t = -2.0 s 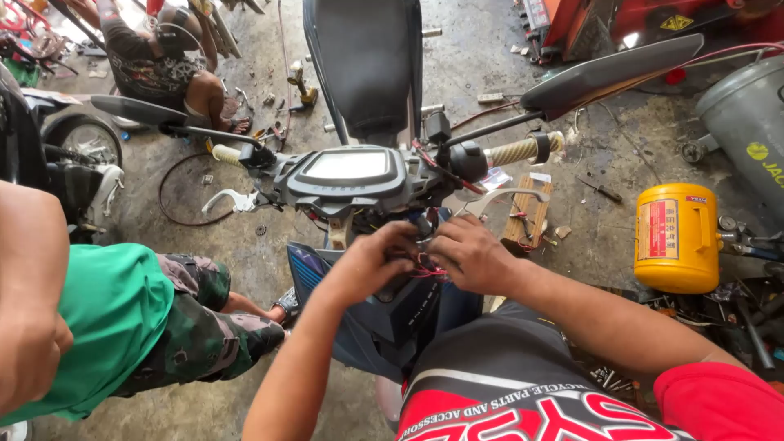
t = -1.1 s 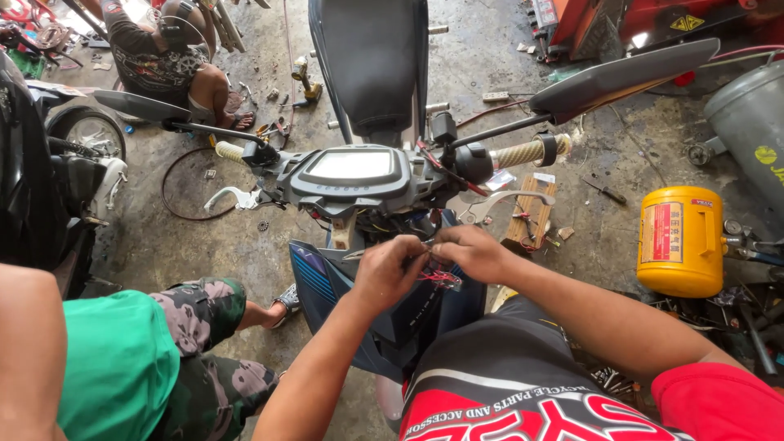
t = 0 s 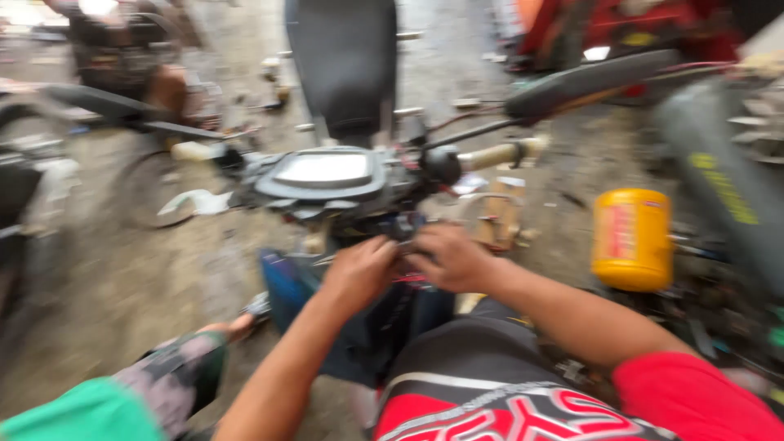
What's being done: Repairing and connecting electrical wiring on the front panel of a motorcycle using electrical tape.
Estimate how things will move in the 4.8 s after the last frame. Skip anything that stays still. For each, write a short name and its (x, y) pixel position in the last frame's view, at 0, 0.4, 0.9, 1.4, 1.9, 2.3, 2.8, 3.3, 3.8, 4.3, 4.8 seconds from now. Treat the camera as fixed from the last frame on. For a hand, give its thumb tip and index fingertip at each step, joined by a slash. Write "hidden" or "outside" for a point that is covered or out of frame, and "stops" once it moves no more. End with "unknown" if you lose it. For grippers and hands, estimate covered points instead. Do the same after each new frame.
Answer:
roll of black electrical tape: (518, 152) (518, 152) (518, 152) (518, 152) (518, 152) (518, 152) (518, 152) (532, 155) (525, 139) (564, 226) (482, 303)
left hand: (400, 264)/(396, 257) (402, 262)/(398, 220) (404, 260)/(410, 245) (408, 256)/(404, 255) (410, 254)/(400, 259) (410, 260)/(403, 272) (390, 263)/(397, 261) (398, 264)/(410, 280) (406, 291)/(407, 285) (471, 287)/(463, 279) (460, 317)/(460, 312)
right hand: (406, 257)/(411, 255) (409, 260)/(413, 258) (412, 251)/(412, 251) (415, 255)/(420, 255) (418, 258)/(424, 257) (416, 259)/(422, 260) (409, 276)/(414, 277) (525, 185)/(532, 152) (520, 159)/(507, 133) (592, 241)/(560, 214) (507, 336)/(494, 307)

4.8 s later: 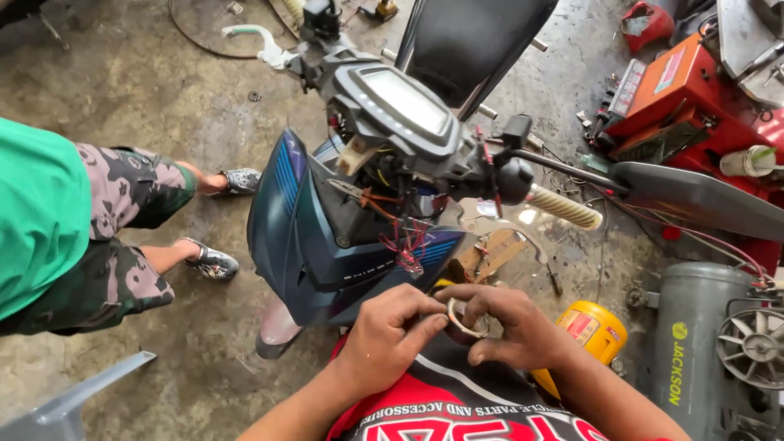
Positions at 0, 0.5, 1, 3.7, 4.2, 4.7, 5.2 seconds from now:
roll of black electrical tape: (466, 318) (452, 290) (471, 249) hidden hidden hidden outside
left hand: (443, 318)/(444, 313) (428, 291)/(426, 302) (414, 269)/(405, 252) unknown
right hand: (474, 363)/(474, 329) (461, 328)/(450, 273) (485, 253)/(464, 251) unknown

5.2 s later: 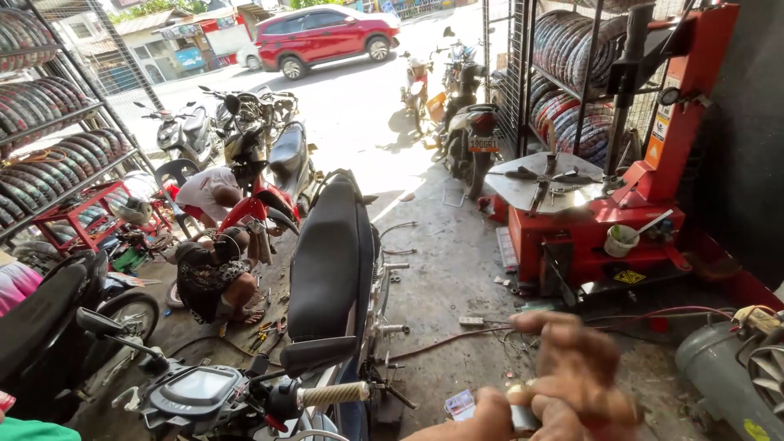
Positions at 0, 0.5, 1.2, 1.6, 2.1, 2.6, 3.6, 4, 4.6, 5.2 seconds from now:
roll of black electrical tape: (524, 410) hidden hidden hidden (335, 397) stops
strip of black electrical tape: hidden (552, 339) (661, 361) (486, 428) outside outside outside hidden hidden hidden
left hand: (489, 399)/(525, 401) (511, 296)/(502, 283) (387, 387)/(414, 355) outside/(363, 402) outside outside outside outside outside outside
right hand: (530, 406)/(579, 406) (520, 289)/(508, 278) (646, 358)/(638, 343) (594, 422)/(580, 404) outside outside outside outside outside outside

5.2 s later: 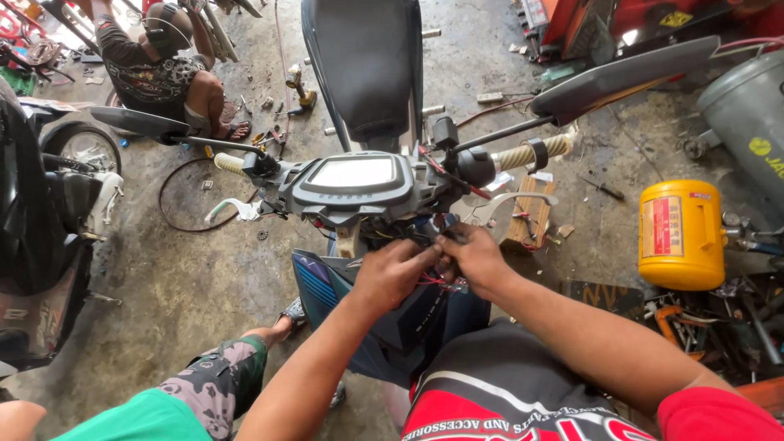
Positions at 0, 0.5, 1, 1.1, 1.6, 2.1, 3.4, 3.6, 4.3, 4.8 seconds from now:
left hand: (429, 260)/(438, 253) (429, 261)/(429, 261) (432, 267)/(431, 260) (427, 263)/(438, 250) (431, 269)/(432, 268) (430, 265)/(432, 258) (426, 261)/(429, 254) (429, 277)/(424, 271) (424, 268)/(432, 257) (423, 263)/(421, 269)
right hand: (438, 238)/(436, 237) (437, 247)/(429, 226) (441, 248)/(442, 247) (440, 252)/(436, 242) (445, 252)/(430, 236) (440, 251)/(439, 246) (430, 254)/(428, 251) (444, 268)/(436, 243) (427, 255)/(432, 258) (431, 255)/(422, 245)

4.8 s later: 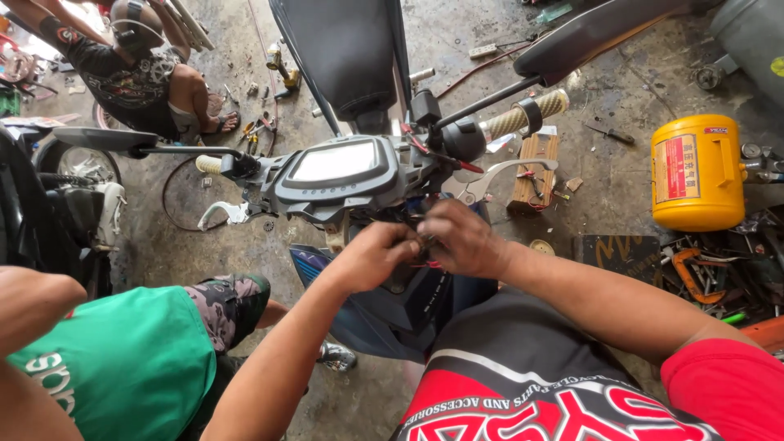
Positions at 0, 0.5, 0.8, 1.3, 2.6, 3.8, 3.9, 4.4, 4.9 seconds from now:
bundle of red wires with connector: (429, 260) (445, 259) (434, 251) (434, 263) (441, 260) (440, 261) (438, 261) (444, 249) (447, 256)
left hand: (419, 247)/(418, 253) (425, 254)/(427, 245) (421, 249)/(413, 244) (427, 244)/(427, 248) (426, 255)/(422, 247) (423, 254)/(427, 248) (429, 255)/(421, 252) (378, 304)/(363, 292) (412, 273)/(394, 254)
right hand: (427, 237)/(415, 229) (421, 238)/(428, 238) (430, 256)/(423, 219) (432, 237)/(433, 236) (424, 230)/(428, 232) (438, 249)/(436, 235) (439, 251)/(437, 238) (475, 289)/(469, 248) (470, 277)/(466, 260)

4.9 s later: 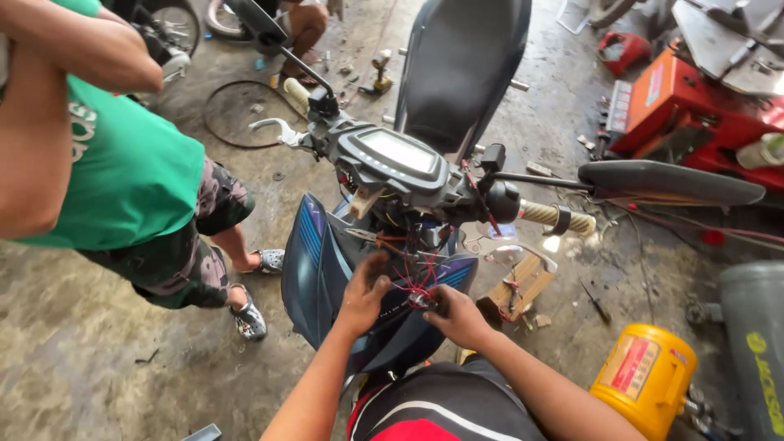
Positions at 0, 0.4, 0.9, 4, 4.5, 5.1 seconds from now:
bundle of red wires with connector: (419, 287) (422, 282) (422, 282) (422, 282) (421, 296) (407, 306)
left hand: (387, 276)/(382, 254) (413, 287)/(369, 249) (380, 308)/(363, 279) (409, 282)/(413, 269) (400, 286)/(401, 271) (409, 261)/(413, 265)
right hand: (426, 316)/(431, 300) (511, 355)/(492, 329) (758, 245)/(736, 231) (504, 423)/(490, 380) (423, 316)/(451, 273) (414, 299)/(413, 283)

